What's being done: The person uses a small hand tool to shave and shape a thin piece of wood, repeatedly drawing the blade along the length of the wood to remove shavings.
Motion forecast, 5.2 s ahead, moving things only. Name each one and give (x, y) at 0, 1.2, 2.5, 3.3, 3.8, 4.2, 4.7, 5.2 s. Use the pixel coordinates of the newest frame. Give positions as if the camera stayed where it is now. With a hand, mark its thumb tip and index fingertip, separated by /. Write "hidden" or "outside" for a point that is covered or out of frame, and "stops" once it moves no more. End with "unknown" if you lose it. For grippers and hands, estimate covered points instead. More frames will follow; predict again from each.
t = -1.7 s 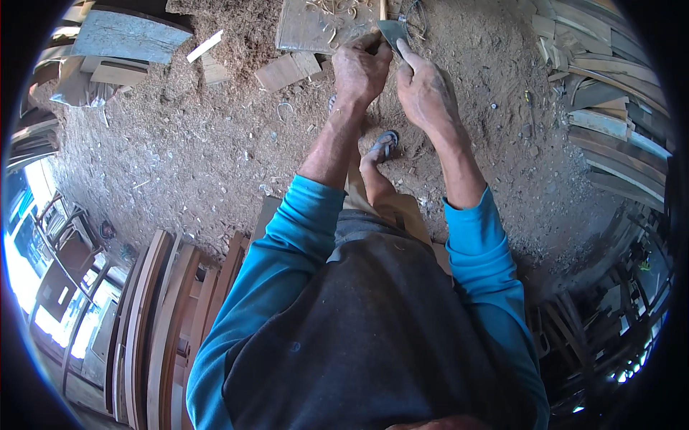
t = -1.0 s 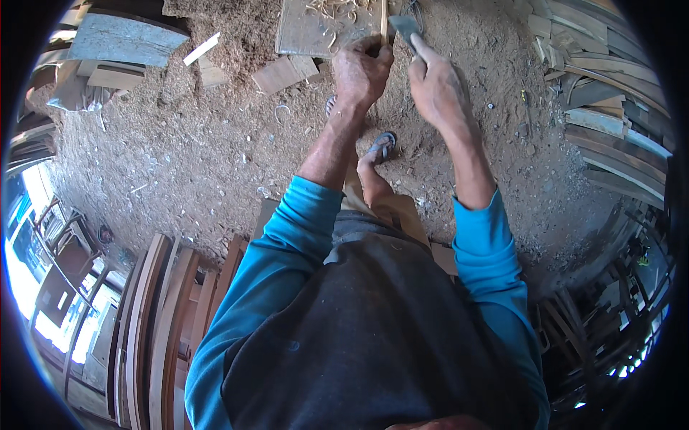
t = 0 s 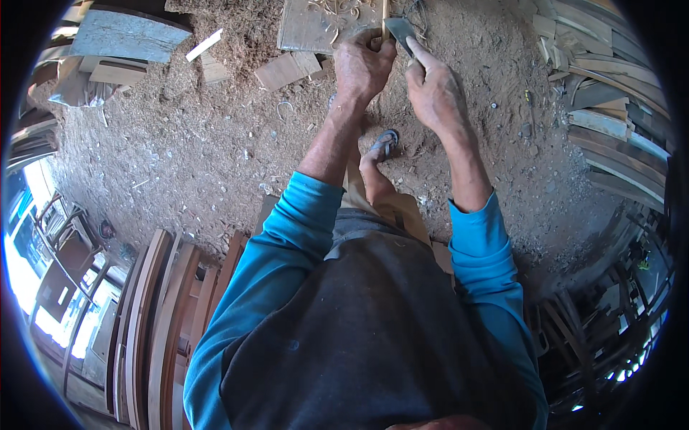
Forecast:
thin wooden stick: (385, 19) (386, 12) (260, 156) (229, 158) (318, 94) (358, 33) (381, 19) (382, 20)
wide-bladed carving knife: (404, 38) (394, 37) hidden hidden (468, 147) (410, 71) (400, 53) (398, 51)
left hand: (394, 40)/(384, 37) (390, 46)/(382, 45) (271, 179)/(270, 170) (251, 193)/(253, 167) (314, 117)/(325, 96) (358, 52)/(366, 40) (379, 42)/(385, 29) (385, 43)/(391, 31)
right hand: (416, 61)/(415, 44) (403, 62)/(403, 45) (430, 133)/(434, 130) (470, 163)/(473, 172) (474, 163)/(473, 160) (427, 100)/(423, 77) (417, 83)/(411, 60) (413, 80)/(405, 58)

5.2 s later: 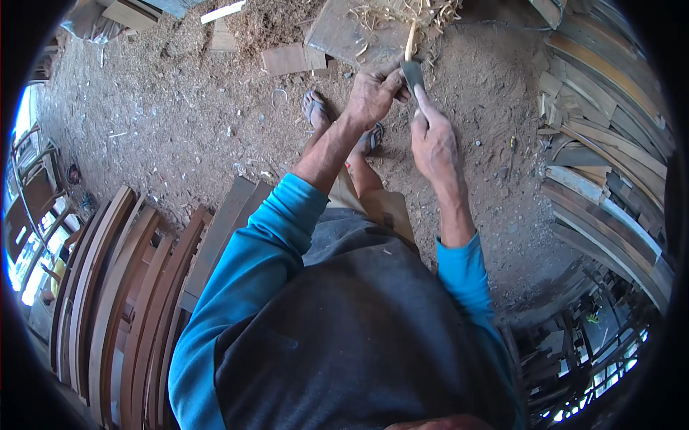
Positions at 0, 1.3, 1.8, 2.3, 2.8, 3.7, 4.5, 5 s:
thin wooden stick: (409, 47) (412, 41) (411, 45) (371, 80) (320, 132) (387, 175) (327, 157) (383, 97)
wide-bladed carving knife: (415, 81) (416, 69) (417, 76) (433, 54) (364, 121) (407, 109) (409, 116) (429, 132)
left hand: (405, 70)/(414, 60) (406, 71)/(410, 58) (407, 75)/(408, 62) (400, 91)/(399, 89) (341, 162)/(348, 150) (369, 206)/(369, 199) (326, 193)/(334, 189) (377, 119)/(381, 104)
right hand: (420, 111)/(419, 89) (420, 96)/(421, 76) (418, 100)/(420, 77) (423, 66)/(423, 42) (370, 134)/(366, 142) (410, 149)/(408, 137) (417, 149)/(417, 139) (440, 159)/(440, 136)

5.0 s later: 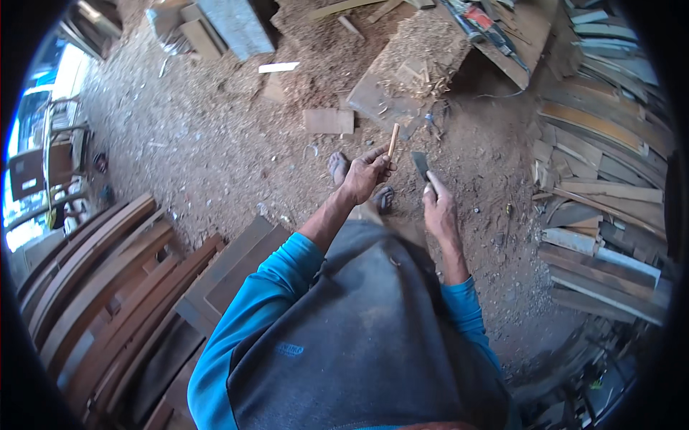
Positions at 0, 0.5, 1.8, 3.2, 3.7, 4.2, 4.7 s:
thin wooden stick: (393, 143) (410, 108) (415, 109) (416, 117) (416, 111) (412, 118) (415, 107)
wide-bladed carving knife: (423, 169) (417, 143) (412, 131) (419, 124) (418, 123) (419, 112) (417, 130)
left hand: (388, 157)/(392, 149) (408, 125)/(412, 120) stops
right hand: (430, 187)/(431, 173) (421, 162)/(423, 149) (405, 151)/(412, 138) (415, 135)/(420, 137) (414, 140)/(422, 133) (419, 125)/(424, 120) (421, 149)/(425, 140)

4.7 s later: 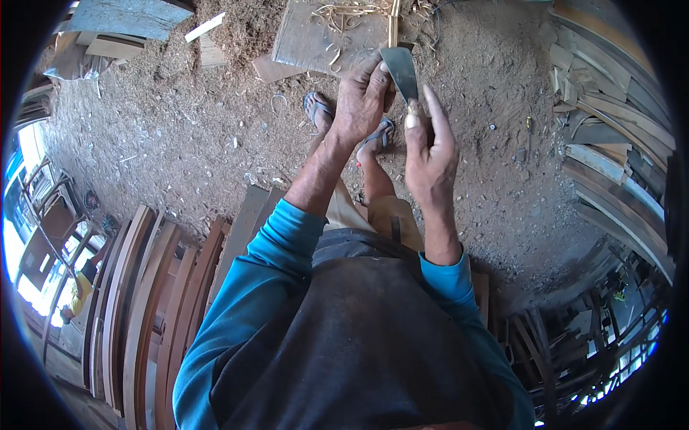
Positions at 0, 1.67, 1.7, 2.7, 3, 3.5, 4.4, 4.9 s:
thin wooden stick: (393, 34) (399, 47) (399, 47) (398, 43) (396, 28) (398, 46) (399, 48) (403, 37)
wide-bladed carving knife: (405, 78) (408, 93) (407, 91) (409, 85) (405, 61) (406, 92) (435, 54) (411, 75)
left hand: (391, 66)/(396, 48) (400, 79)/(403, 64) (400, 79)/(403, 64) (400, 78)/(404, 68) (399, 76)/(398, 61) (394, 76)/(398, 61) (399, 76)/(401, 59) (401, 80)/(401, 63)
right hand: (418, 115)/(422, 91) (420, 131)/(417, 106) (421, 129)/(417, 105) (422, 125)/(418, 101) (416, 91)/(413, 71) (422, 128)/(417, 104) (439, 93)/(438, 73) (419, 113)/(418, 92)

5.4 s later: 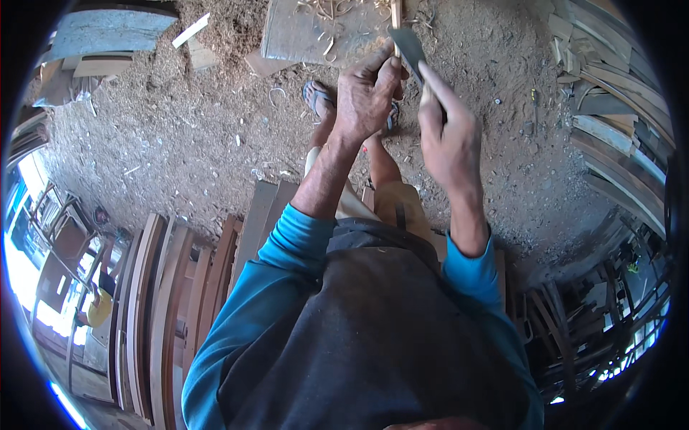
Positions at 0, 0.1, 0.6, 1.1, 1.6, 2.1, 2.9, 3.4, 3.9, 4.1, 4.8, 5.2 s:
thin wooden stick: (396, 19) (398, 29) (400, 40) (398, 19) (396, 36) (394, 20) (394, 12) (399, 18) (387, 36) (384, 36) (390, 53) (396, 72)
wide-bladed carving knife: (412, 56) (406, 74) (409, 21) (410, 56) (405, 25) (401, 58) (405, 45) (411, 58) (445, 35) (421, 62) (425, 54) (425, 26)
left hand: (399, 61)/(401, 44) (398, 63)/(401, 46) (400, 63)/(397, 42) (400, 64)/(405, 53) (395, 56)/(394, 38) (391, 59)/(402, 56) (384, 58)/(391, 42) (398, 58)/(399, 40) (373, 57)/(383, 40) (369, 58)/(382, 43) (406, 85)/(416, 82) (354, 73)/(357, 69)
right hand: (428, 93)/(424, 65) (422, 110)/(419, 78) (422, 57)/(420, 42) (426, 93)/(422, 70) (414, 51)/(412, 35) (414, 95)/(410, 73) (417, 78)/(415, 58) (425, 93)/(423, 71) (450, 65)/(451, 48) (430, 97)/(435, 75) (425, 87)/(425, 80) (438, 74)/(440, 60)

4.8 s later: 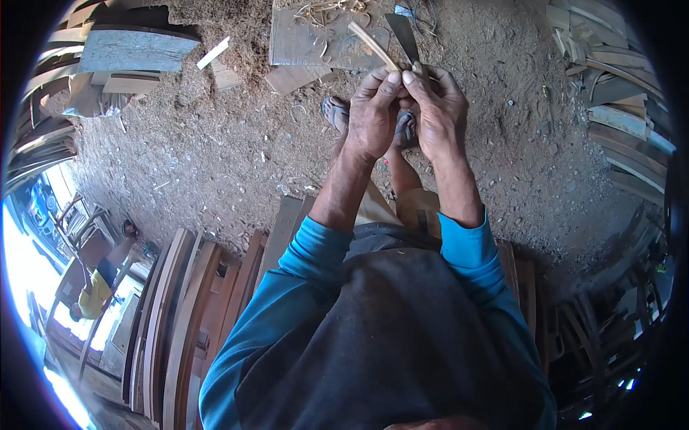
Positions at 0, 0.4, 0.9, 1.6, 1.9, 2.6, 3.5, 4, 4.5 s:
thin wooden stick: (375, 47) (382, 64) (374, 38) (382, 29) (381, 25) (389, 38) (385, 33) (386, 14) (386, 25)
wide-bladed carving knife: (407, 44) (401, 19) (429, 13) (395, 74) (390, 58) (389, 18) (391, 14) (395, 45) (394, 62)
left hand: (392, 73)/(401, 69) (345, 68)/(349, 66) (367, 60)/(383, 69) (384, 57)/(385, 41) (384, 57)/(387, 43) (390, 58)/(382, 36) (385, 53)/(384, 36) (385, 52)/(387, 38) (388, 56)/(393, 46)
right hand: (411, 73)/(413, 69) (420, 59)/(422, 48) (433, 35)/(437, 26) (409, 104)/(405, 79) (398, 95)/(398, 70) (399, 53)/(401, 36) (402, 41)/(402, 29) (406, 79)/(404, 56) (407, 98)/(403, 73)

